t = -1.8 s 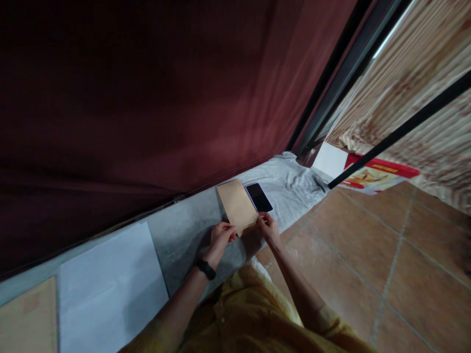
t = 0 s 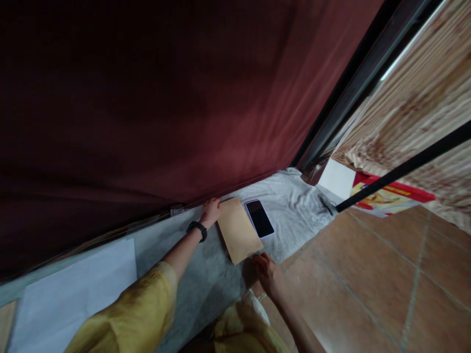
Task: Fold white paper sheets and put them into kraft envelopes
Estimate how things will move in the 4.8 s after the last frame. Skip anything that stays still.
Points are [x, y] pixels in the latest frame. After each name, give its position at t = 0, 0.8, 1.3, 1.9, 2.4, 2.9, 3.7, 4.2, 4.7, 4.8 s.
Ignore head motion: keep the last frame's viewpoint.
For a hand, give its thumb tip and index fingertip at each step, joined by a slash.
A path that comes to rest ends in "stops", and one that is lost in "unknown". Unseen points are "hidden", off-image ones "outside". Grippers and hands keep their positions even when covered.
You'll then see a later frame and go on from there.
white paper sheet: [76, 296] [76, 296] [76, 296] [76, 296] [76, 296] outside outside [149, 312] [146, 310] [153, 306]
left hand: [220, 206]/[224, 202] [219, 232]/[217, 222] [237, 253]/[232, 235] [231, 272]/[223, 251] [147, 350]/[128, 331] outside/[122, 339] [167, 344]/[177, 308] [167, 325]/[156, 305] [175, 303]/[174, 281] [178, 301]/[178, 280]
right hand: [259, 267]/[251, 266] [259, 264]/[250, 263] [259, 262]/[251, 263] [257, 271]/[250, 271] [205, 303]/[196, 305] [200, 300]/[192, 301] [187, 284]/[181, 289] [206, 268]/[201, 258] [209, 279]/[201, 267] [210, 279]/[204, 266]

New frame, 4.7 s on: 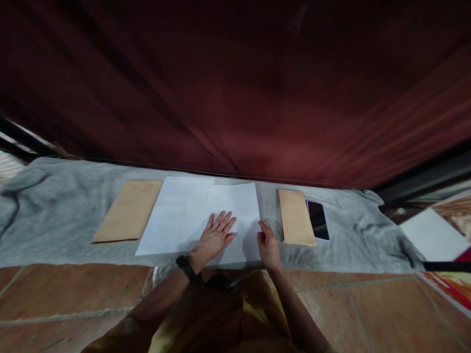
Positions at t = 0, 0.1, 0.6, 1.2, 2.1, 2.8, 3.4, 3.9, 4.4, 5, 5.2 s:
white paper sheet: [230, 221] [234, 221] [236, 221] [234, 221] [249, 167] [238, 217] [243, 217] stops
left hand: [234, 234]/[237, 220] [235, 234]/[239, 221] [237, 236]/[243, 224] [219, 220]/[218, 209] [221, 168]/[215, 167] [206, 225]/[225, 217] [211, 229]/[229, 220] [238, 235]/[243, 219] [247, 241]/[246, 224] [249, 241]/[248, 223] [245, 241]/[247, 224]
right hand: [261, 234]/[257, 223] [262, 235]/[258, 224] [259, 216]/[258, 213] [259, 216]/[257, 218] [274, 177]/[275, 177] [266, 222]/[259, 218] [250, 235]/[248, 222] [245, 240]/[244, 225] [244, 218]/[243, 208] [250, 193]/[252, 185] [246, 212]/[245, 201]

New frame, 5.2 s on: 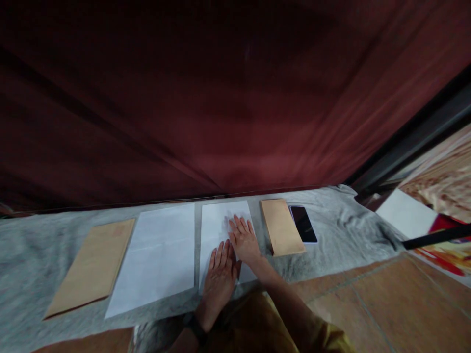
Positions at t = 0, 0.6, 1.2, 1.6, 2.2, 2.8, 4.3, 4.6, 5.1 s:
white paper sheet: [227, 241] [227, 241] [227, 241] [227, 241] [228, 249] [225, 261] [230, 245] stops
left hand: [234, 266]/[234, 247] [232, 231]/[227, 218] [234, 285]/[232, 260] [220, 287]/[236, 262] [216, 298]/[232, 282] [202, 286]/[207, 283] [205, 257]/[202, 267] [204, 253]/[203, 262] [204, 253]/[203, 257]
right hand: [231, 234]/[229, 222] [234, 246]/[233, 232] [234, 245]/[233, 232] [241, 275]/[238, 258] [259, 282]/[247, 269] [259, 281]/[252, 280] [259, 242]/[256, 248] [260, 244]/[258, 244] [259, 246]/[258, 239]

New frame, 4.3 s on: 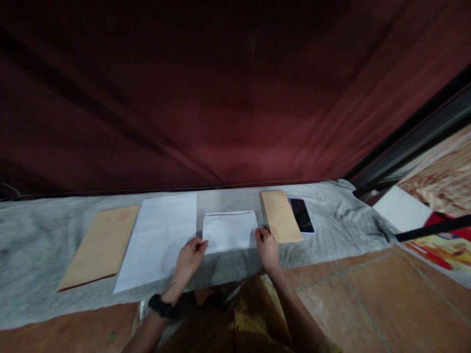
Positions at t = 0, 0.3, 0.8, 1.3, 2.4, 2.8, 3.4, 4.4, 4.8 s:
left hand: [206, 242]/[203, 251] [206, 239]/[204, 246] [206, 239]/[204, 243] [206, 239]/[204, 241] [207, 238]/[204, 239] [206, 240]/[204, 238] [232, 247]/[230, 231] [228, 246]/[224, 230] [235, 233]/[231, 218]
right hand: [258, 230]/[255, 236] [259, 232]/[257, 233] [258, 234]/[257, 228] [257, 233]/[257, 229] [233, 244]/[234, 230] [233, 244]/[233, 229] [238, 246]/[233, 230] [234, 231]/[236, 218] [239, 232]/[240, 219]

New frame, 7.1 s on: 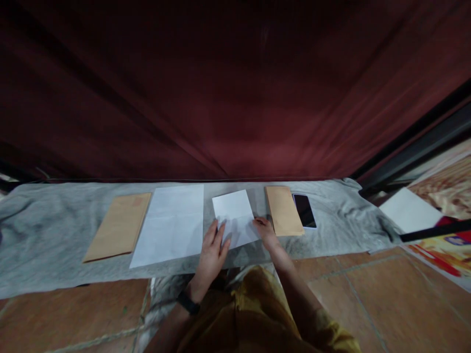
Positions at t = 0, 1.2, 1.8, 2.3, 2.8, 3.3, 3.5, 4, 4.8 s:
left hand: [228, 242]/[226, 224] [226, 250]/[233, 238] [225, 250]/[233, 237] [224, 251]/[232, 238] [225, 251]/[233, 238] [222, 250]/[231, 238] [230, 256]/[234, 240] [231, 256]/[232, 237] [219, 241]/[219, 245]
right hand: [252, 218]/[253, 223] [225, 220]/[220, 211] [229, 219]/[227, 207] [226, 223]/[223, 213] [222, 215]/[219, 205] [245, 255]/[240, 239] [246, 251]/[240, 238] [248, 251]/[240, 238] [253, 241]/[249, 239]

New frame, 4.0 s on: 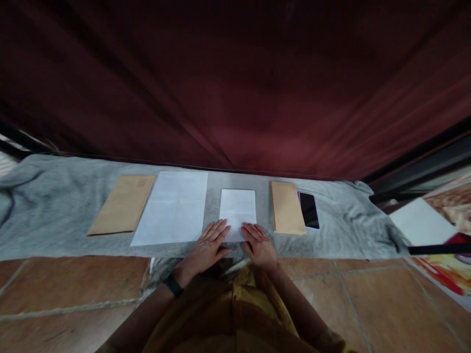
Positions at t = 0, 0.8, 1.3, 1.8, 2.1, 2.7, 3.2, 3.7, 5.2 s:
left hand: [229, 247]/[231, 228] [218, 230]/[218, 234] [221, 218]/[219, 225] [223, 209]/[219, 215] [222, 208]/[219, 214] [220, 212]/[219, 216] [220, 210]/[219, 214] [220, 209]/[218, 212] [230, 221]/[235, 208]
right hand: [246, 243]/[239, 230] [253, 234]/[248, 232] [255, 225]/[251, 229] [255, 216]/[255, 220] [254, 216]/[256, 219] [255, 215]/[255, 218] [255, 216]/[256, 219] [254, 215]/[256, 217] [233, 219]/[236, 207]

